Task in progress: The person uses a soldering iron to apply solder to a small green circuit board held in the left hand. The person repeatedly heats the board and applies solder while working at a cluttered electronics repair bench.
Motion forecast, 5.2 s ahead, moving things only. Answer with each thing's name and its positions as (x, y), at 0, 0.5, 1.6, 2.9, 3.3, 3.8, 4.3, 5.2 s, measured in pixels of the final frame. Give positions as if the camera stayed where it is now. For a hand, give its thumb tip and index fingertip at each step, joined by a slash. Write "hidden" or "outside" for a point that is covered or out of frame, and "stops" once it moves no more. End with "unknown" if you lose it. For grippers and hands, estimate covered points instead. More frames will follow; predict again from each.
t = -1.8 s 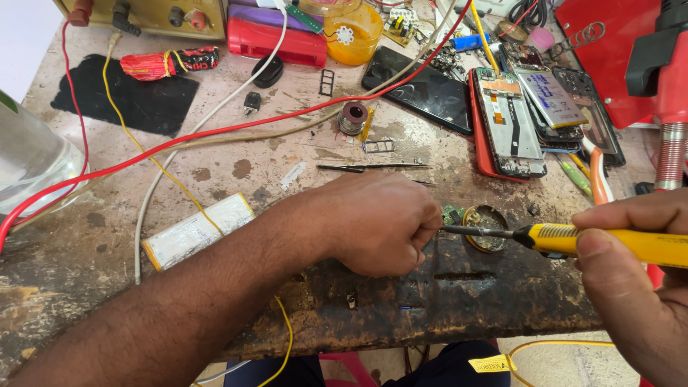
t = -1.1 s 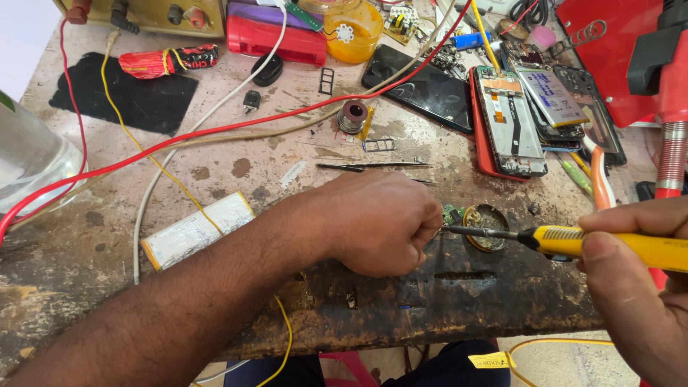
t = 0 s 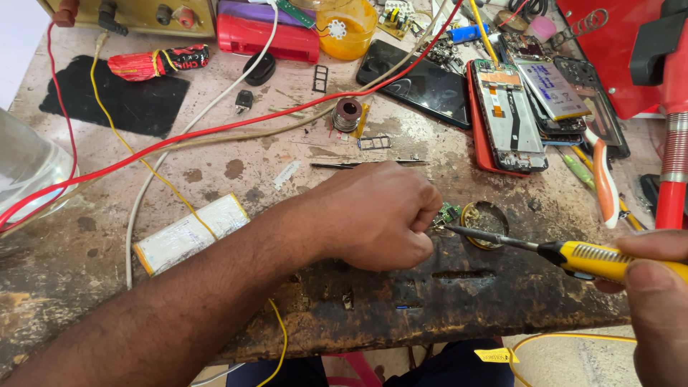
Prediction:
yellow soldering iron: (587, 258) (578, 254) (580, 252) (581, 254) (570, 253) (567, 248) (561, 239) (564, 240)
right hand: (649, 265)/(636, 258) (629, 256)/(620, 238) (637, 255)/(625, 238) (638, 256)/(626, 241) (619, 254)/(613, 237) (611, 249)/(606, 230) (609, 237)/(604, 218) (610, 238)/(604, 222)

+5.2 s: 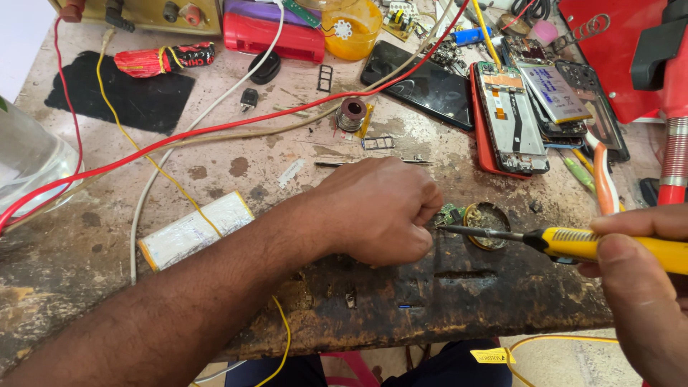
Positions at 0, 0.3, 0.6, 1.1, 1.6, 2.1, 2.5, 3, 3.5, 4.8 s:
yellow soldering iron: (566, 243) (563, 241) (563, 241) (562, 240) (562, 241) (572, 242) (624, 252) (590, 253) (577, 247) (560, 245)
left hand: (408, 236)/(401, 226) (412, 234)/(398, 227) (413, 236)/(399, 226) (412, 234)/(400, 225) (412, 233)/(397, 226) (416, 233)/(400, 227) (421, 224)/(405, 216) (417, 230)/(402, 222) (415, 232)/(404, 225) (411, 233)/(398, 228)
right hand: (613, 241)/(607, 226) (612, 241)/(604, 223) (611, 240)/(606, 221) (608, 240)/(607, 221) (608, 243)/(609, 224) (619, 247)/(616, 230) (681, 245)/(648, 239) (649, 260)/(640, 249) (623, 254)/(620, 231) (602, 257)/(609, 227)

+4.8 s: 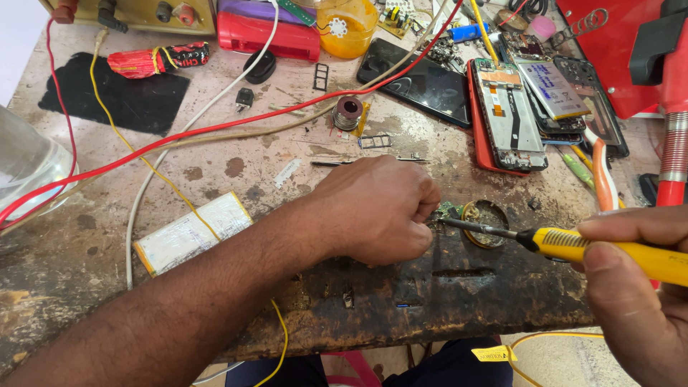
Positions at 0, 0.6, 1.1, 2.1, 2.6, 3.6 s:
yellow soldering iron: (558, 243) (560, 240) (559, 242) (561, 245) (636, 260) (573, 250)
left hand: (408, 232)/(395, 228) (409, 232)/(396, 226) (408, 231)/(395, 227) (414, 233)/(396, 225) (417, 223)/(398, 212) (416, 232)/(402, 226)
right hand: (599, 256)/(607, 225) (605, 247)/(606, 220) (603, 249)/(608, 222) (608, 255)/(614, 230) (670, 257)/(652, 250) (619, 257)/(616, 240)

